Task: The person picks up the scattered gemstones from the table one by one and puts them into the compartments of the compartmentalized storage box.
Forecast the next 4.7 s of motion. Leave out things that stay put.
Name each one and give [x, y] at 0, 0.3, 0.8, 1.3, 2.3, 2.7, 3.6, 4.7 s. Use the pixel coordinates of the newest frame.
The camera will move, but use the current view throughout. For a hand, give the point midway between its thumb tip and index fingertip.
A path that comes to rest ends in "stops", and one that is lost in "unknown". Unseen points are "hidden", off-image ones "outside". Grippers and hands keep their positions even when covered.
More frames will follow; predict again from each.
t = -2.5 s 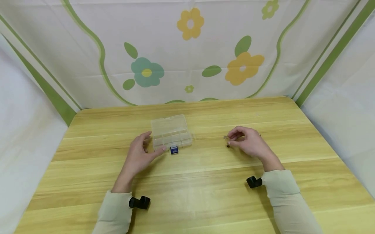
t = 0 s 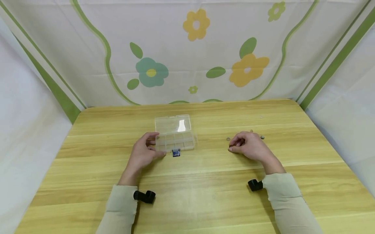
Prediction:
dark red gemstone: [230, 148] [229, 146] [217, 143] [208, 142] [194, 140] [192, 141] [192, 141] [192, 144]
right hand: [230, 148] [229, 147] [218, 144] [209, 144] [195, 141] stops

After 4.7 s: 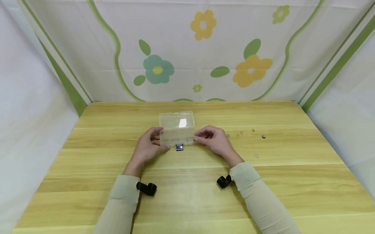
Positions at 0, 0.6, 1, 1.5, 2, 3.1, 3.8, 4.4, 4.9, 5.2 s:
pale pinkish gemstone: [228, 135] [228, 135] [228, 135] [228, 135] [228, 135] [227, 136] [227, 134] [226, 133] [221, 133] [216, 131]
right hand: [195, 138] [201, 134] [215, 129] [228, 128] [229, 133] [228, 137] [229, 134] [228, 133] [223, 132] [217, 130]

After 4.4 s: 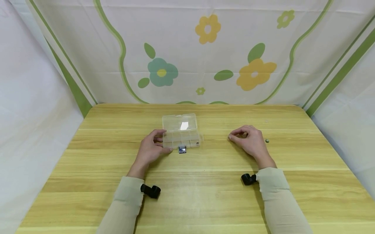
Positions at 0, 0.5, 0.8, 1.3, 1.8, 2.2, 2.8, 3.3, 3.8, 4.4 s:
pale pinkish gemstone: [229, 136] [224, 136] [219, 134] [208, 133] [202, 133] [200, 133] [201, 133] [197, 134] stops
right hand: [231, 136] [226, 135] [220, 133] [210, 132] [203, 133] [201, 133] [201, 133] [201, 133] [202, 133] [216, 133]

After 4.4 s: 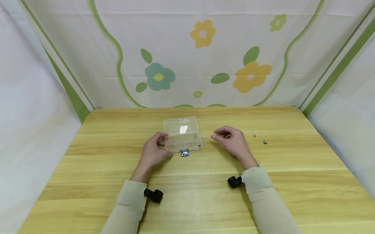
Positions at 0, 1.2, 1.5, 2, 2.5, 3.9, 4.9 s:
pale amber gemstone: [242, 138] [242, 138] [242, 138] [242, 138] [242, 138] [242, 137] [236, 132]
right hand: [213, 135] [248, 134] [246, 137] [245, 138] [244, 139] [244, 137] [238, 132]

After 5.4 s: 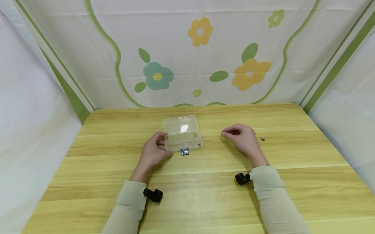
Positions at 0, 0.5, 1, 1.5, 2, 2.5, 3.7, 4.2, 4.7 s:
pale amber gemstone: [221, 133] [211, 136] [204, 137] [197, 140] [192, 142] [190, 143] stops
right hand: [223, 133] [212, 136] [205, 139] [197, 141] [193, 143] [190, 144] [198, 137] [205, 134] [218, 129]

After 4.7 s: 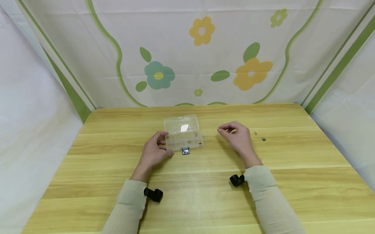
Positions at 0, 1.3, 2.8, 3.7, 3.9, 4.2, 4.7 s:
right hand: [219, 129] [237, 130] [240, 137] stops

